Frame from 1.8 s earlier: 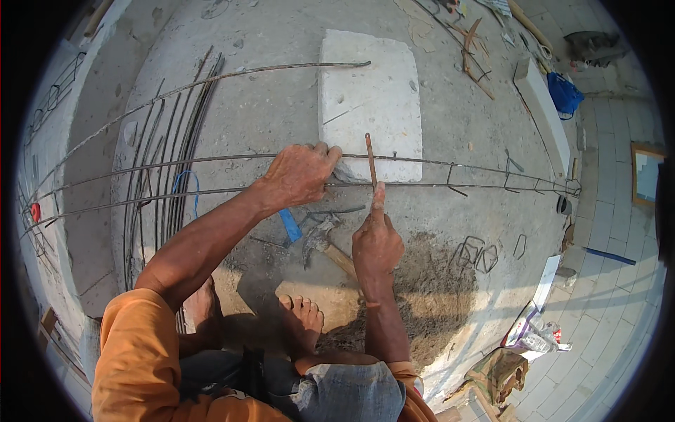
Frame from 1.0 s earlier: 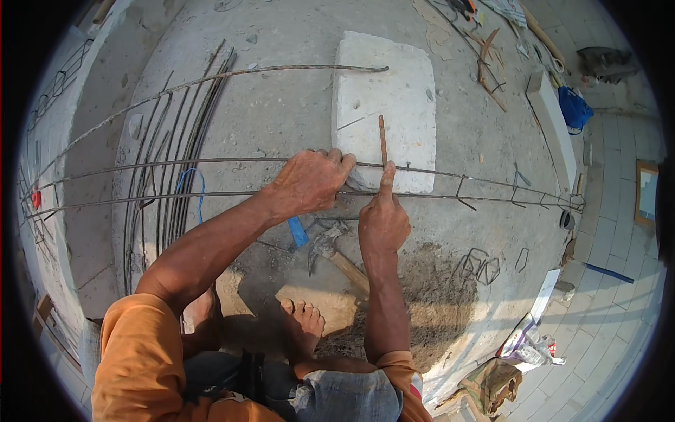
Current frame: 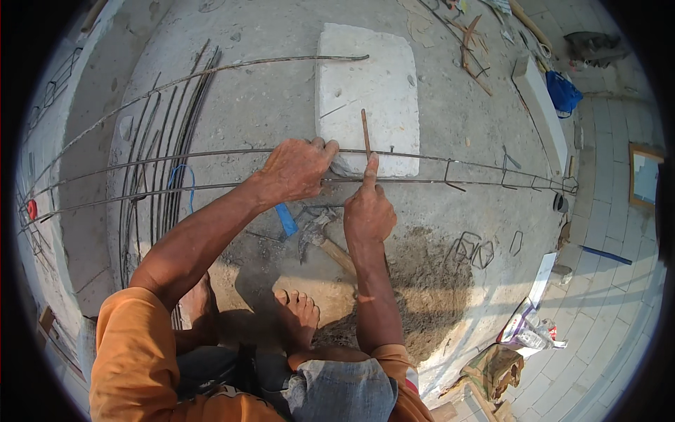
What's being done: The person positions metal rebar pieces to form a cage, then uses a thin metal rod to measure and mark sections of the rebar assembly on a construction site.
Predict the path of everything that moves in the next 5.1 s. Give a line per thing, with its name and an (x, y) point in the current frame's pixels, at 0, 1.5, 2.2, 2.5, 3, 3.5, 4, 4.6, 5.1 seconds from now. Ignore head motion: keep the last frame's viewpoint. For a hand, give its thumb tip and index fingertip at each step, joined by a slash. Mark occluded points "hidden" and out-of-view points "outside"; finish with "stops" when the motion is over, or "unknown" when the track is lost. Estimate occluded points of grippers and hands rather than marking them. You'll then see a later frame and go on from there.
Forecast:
thin rusty hacksaw blade: (368, 151) (387, 251) stops
two-bar rebar frame with cross ties: (158, 175) (166, 174) (85, 220) (48, 212) (118, 239) (77, 250) (61, 235) (55, 229) (66, 270)
two-bar rebar frame with end stirrups: (493, 176) (534, 194) (516, 183) (502, 182) (495, 194) (501, 200) (495, 202) (488, 199) (475, 214)
left hand: (314, 182)/(321, 151) (325, 186)/(331, 142) (251, 233)/(246, 187) (221, 231)/(236, 175) (93, 312)/(48, 196) (68, 254)/(59, 249) (60, 238)/(52, 237) (62, 231)/(52, 233) (75, 267)/(65, 272)
right hand: (358, 195)/(378, 153) (447, 237)/(476, 230) (487, 179)/(497, 168) (469, 195)/(469, 162) (467, 192)/(464, 181) (464, 195)/(460, 186) (443, 195)/(456, 186) (432, 186)/(447, 183) (416, 196)/(437, 196)

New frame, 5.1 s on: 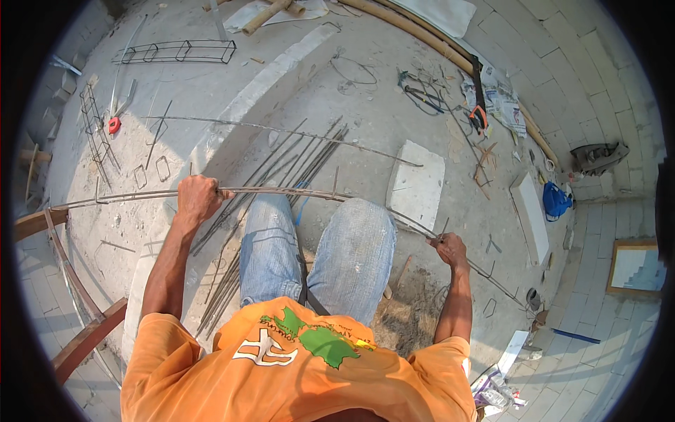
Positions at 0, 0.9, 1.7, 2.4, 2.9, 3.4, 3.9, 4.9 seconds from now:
two-bar rebar frame with cross ties: (216, 191) (201, 221) (223, 266) (205, 145) (172, 136) (131, 125) (155, 181) (237, 230)
two-bar rebar frame with end stirrups: (457, 253) (445, 251) (405, 285) (428, 242) (437, 215) (434, 295) stops
left hand: (232, 195)/(211, 191) (228, 219)/(209, 223) (251, 235)/(240, 242) (188, 194)/(184, 212) unknown
right hand: (430, 238)/(439, 243) (414, 237)/(422, 236) (382, 253)/(393, 260) (414, 221)/(417, 230) (437, 214)/(445, 213) (292, 219)/(302, 154) (336, 244)/(340, 225) (383, 201)/(386, 172)

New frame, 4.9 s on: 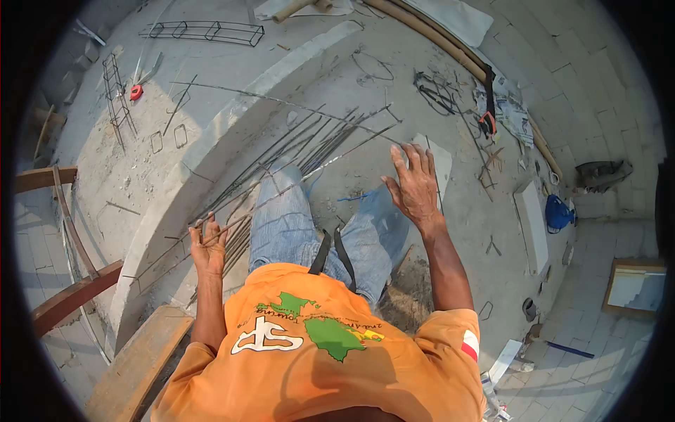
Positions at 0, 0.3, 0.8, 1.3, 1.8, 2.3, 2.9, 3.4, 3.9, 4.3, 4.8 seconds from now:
two-bar rebar frame with cross ties: (248, 195) (217, 173) (318, 126) (410, 205) (454, 268) (442, 282) (438, 291) (435, 291) (436, 293) (435, 290) (457, 280)
two-bar rebar frame with end stirrups: (431, 290) (431, 290) (431, 290) (431, 290) (431, 290) (431, 290) (431, 290) (431, 290) (427, 291) (426, 287) (448, 281)
left hand: (193, 220)/(203, 215) (168, 218)/(179, 208) (239, 106)/(267, 106) (410, 156)/(419, 168) (404, 191)/(397, 176) (318, 165)/(306, 148) (310, 169)/(296, 150) (299, 172)/(286, 152) (288, 164)/(279, 149) (283, 160)/(275, 144) (296, 150)/(291, 134)
right hand: (395, 176)/(401, 146) (433, 258)/(448, 251) (414, 246)/(444, 233) (405, 246)/(433, 228) (444, 300)/(461, 297) (439, 302)/(453, 299) (437, 303)/(450, 302) (434, 304)/(449, 301) (432, 298)/(451, 293) (438, 299)/(451, 291) (459, 298)/(469, 292)

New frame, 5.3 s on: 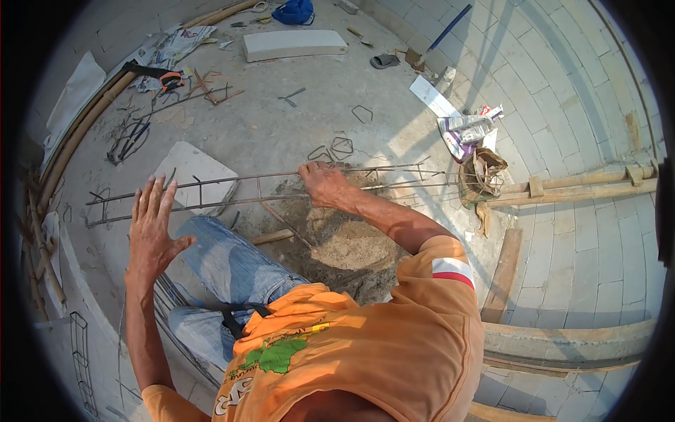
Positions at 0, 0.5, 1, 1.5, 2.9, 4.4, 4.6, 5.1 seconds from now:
two-bar rebar frame with cross ties: (290, 186) (277, 208) (230, 210) (199, 242) (196, 218) (203, 213) (203, 212) (211, 212)
two-bar rebar frame with end stirrups: (301, 186) (302, 202) (264, 184) (222, 199) (212, 180) (218, 189) (218, 189) (226, 191)
left hand: (186, 244)/(171, 183) (196, 239)/(191, 195) (162, 280)/(141, 261) (187, 336)/(163, 331) (192, 331)/(169, 322) (194, 336)/(173, 325) (197, 339)/(176, 327) (208, 339)/(185, 331)
right hand: (315, 188)/(306, 167) (314, 209)/(302, 186) (266, 193)/(239, 176) (205, 232)/(188, 230) (222, 152)/(229, 152) (219, 156)/(223, 161) (221, 153)/(221, 160) (225, 150)/(227, 157)

